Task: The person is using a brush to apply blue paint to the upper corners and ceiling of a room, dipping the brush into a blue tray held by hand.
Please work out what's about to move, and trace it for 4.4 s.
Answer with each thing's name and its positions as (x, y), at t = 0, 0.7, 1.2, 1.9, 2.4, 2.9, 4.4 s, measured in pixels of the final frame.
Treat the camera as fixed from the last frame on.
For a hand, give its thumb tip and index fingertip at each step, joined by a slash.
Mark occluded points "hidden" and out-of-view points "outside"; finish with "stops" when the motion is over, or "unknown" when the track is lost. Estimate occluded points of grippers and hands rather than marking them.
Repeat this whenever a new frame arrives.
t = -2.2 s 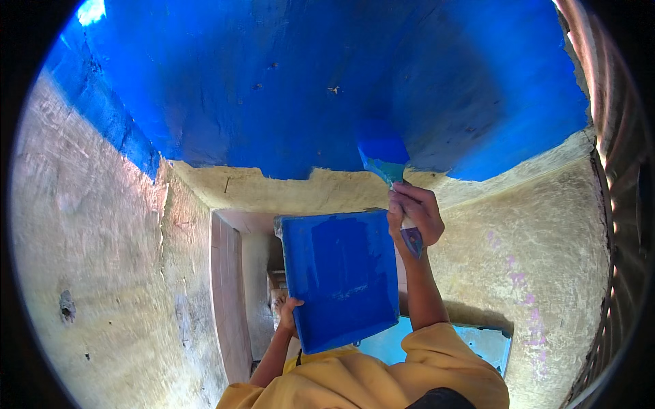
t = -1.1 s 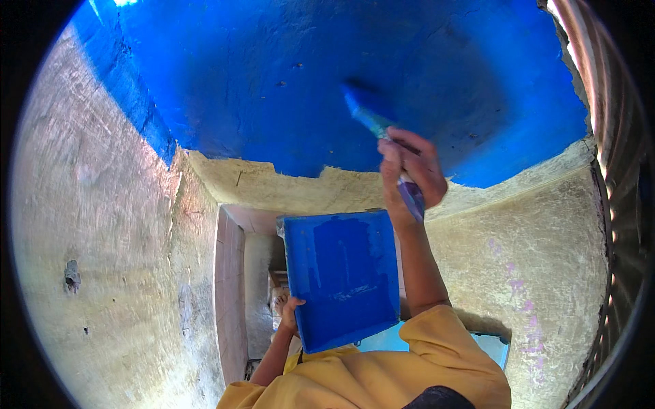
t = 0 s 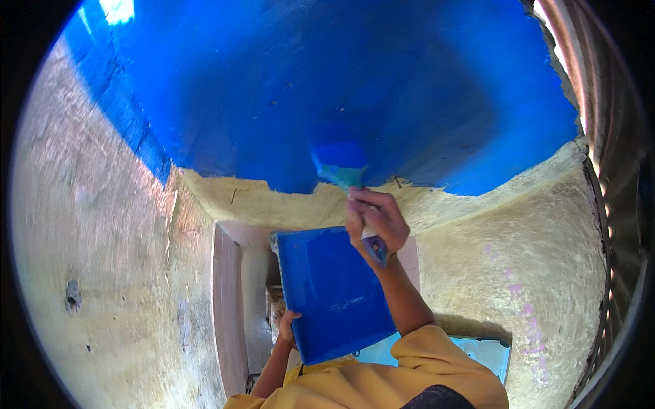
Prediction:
blue plastic paint tray: (336, 292) (320, 279) (336, 293) (352, 299) (367, 293) (409, 294) (400, 294)
wide paintbrush: (350, 186) (379, 312) (390, 323) (389, 322) (411, 323) (437, 334) (428, 334)
left hand: (296, 312)/(303, 303) (278, 305)/(285, 295) (289, 314)/(297, 305) (301, 310)/(308, 301) (307, 280)/(315, 275) (238, 336)/(230, 319) (174, 304)/(169, 294)
right hand: (349, 205)/(351, 201) (384, 297)/(382, 303) (402, 302)/(397, 310) (399, 307)/(390, 307) (415, 310)/(404, 308) (448, 322)/(438, 314) (436, 323)/(427, 320)

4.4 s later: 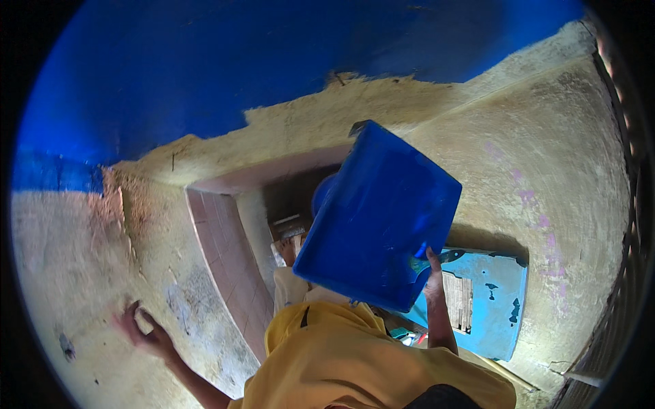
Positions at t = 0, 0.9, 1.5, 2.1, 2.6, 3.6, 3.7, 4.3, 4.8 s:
blue plastic paint tray: (381, 218) (385, 219) (392, 206) (390, 221) (390, 229) (383, 226) stops
wide paintbrush: (422, 263) (419, 256) (432, 254) (440, 249) (423, 244) (402, 254) (402, 257) (439, 243) (435, 240)
left hand: (139, 309)/(133, 301) (345, 220)/(340, 219) (351, 212)/(352, 208) (349, 227)/(352, 223) (347, 232)/(350, 227) (339, 229)/(346, 222) (340, 228)/(347, 222) (334, 233)/(339, 227) (333, 233)/(336, 224)
right hand: (430, 249)/(420, 245) (419, 246)/(415, 241) (435, 251)/(443, 238) (457, 244)/(454, 243) (418, 261)/(424, 252) (390, 274)/(398, 262) (389, 278)/(397, 266) (438, 257)/(435, 251) (450, 256)/(441, 253)

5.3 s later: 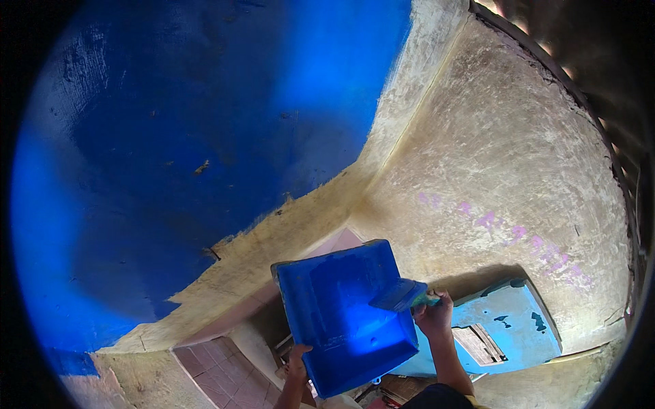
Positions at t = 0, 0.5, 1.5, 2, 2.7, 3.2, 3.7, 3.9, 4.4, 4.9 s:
wide paintbrush: (413, 299) (497, 130) (492, 46) (486, 44) (453, 68) (454, 96) (473, 57) (477, 41) (459, 46) (480, 52)
left hand: (305, 348)/(310, 335) (303, 339)/(306, 334) (297, 347)/(298, 344) (299, 350)/(300, 346) (298, 352)/(297, 342) (300, 353)/(300, 346) (301, 352)/(300, 350) stops
right hand: (438, 290)/(432, 292) (510, 171)/(501, 155) (526, 70)/(512, 62) (524, 68)/(509, 61) (496, 65)/(481, 65) (496, 112)/(478, 100) (515, 80)/(494, 67) (511, 70)/(490, 58) (508, 69)/(489, 60) (525, 68)/(508, 60)

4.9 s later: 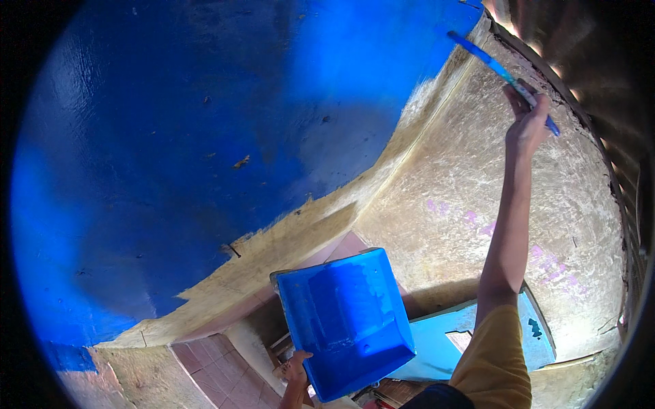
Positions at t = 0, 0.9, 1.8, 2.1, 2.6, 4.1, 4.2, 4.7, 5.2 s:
wide paintbrush: (501, 74) (524, 35) (525, 34) (525, 34) (531, 22) (441, 145) (439, 152) (453, 114) (438, 141)
left hand: (305, 356)/(307, 354) (312, 356)/(310, 355) (310, 356)/(310, 355) (314, 359)/(313, 357) (312, 359)/(313, 358) (303, 362)/(303, 356) (300, 361)/(302, 357) (299, 361)/(303, 359) (292, 361)/(298, 361)
right hand: (541, 92)/(526, 83) (559, 51)/(549, 48) (554, 41)/(551, 42) (557, 43)/(552, 43) (558, 27)/(552, 22) (473, 143)/(462, 141) (466, 137)/(455, 138) (486, 138)/(472, 128) (467, 146)/(456, 142)

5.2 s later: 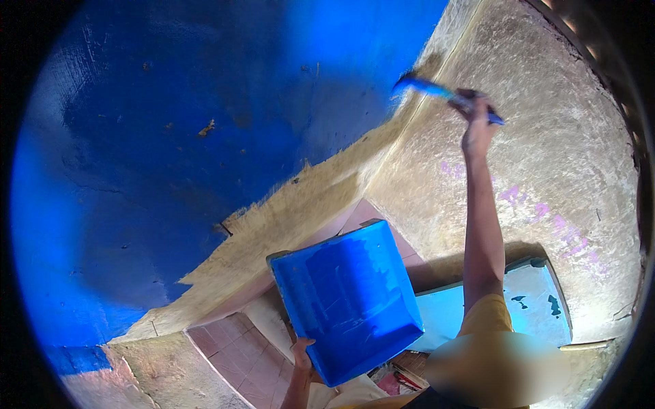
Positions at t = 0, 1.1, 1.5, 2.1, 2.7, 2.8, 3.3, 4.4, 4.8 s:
wide paintbrush: (446, 95) (420, 147) (471, 83) (461, 80) (505, 30) (512, 33) (475, 71) (510, 15) (491, 53)
right hand: (479, 100)/(467, 97) (447, 146)/(436, 145) (503, 100)/(487, 90) (492, 77)/(480, 75) (540, 45)/(527, 38) (549, 49)/(537, 42) (513, 75)/(497, 70) (544, 28)/(532, 21) (525, 62)/(508, 55)

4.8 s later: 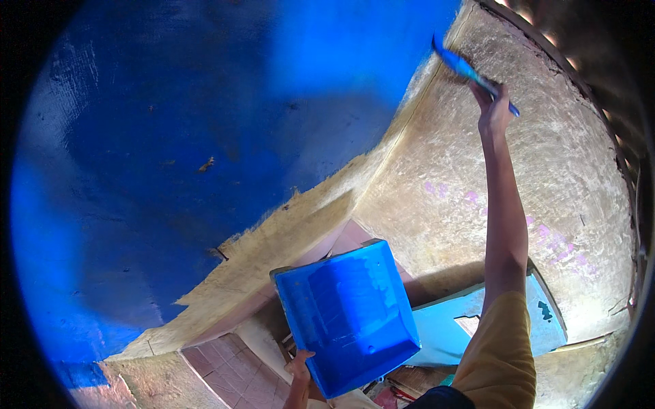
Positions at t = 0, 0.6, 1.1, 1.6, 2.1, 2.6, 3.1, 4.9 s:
wide paintbrush: (472, 75) (482, 57) (490, 51) (501, 33) (500, 49) (507, 35) (507, 31) (401, 320)
left hand: (306, 352)/(308, 352) (303, 351)/(307, 350) (302, 348)/(306, 349) (308, 348)/(311, 346) (305, 350)/(306, 345) (303, 349)/(311, 349) (307, 351)/(310, 351) (305, 344)/(308, 337)
right hand: (506, 81)/(489, 75) (517, 65)/(505, 58) (519, 63)/(506, 56) (524, 50)/(515, 43) (529, 68)/(515, 58) (537, 53)/(525, 43) (532, 48)/(520, 39) (428, 311)/(420, 313)

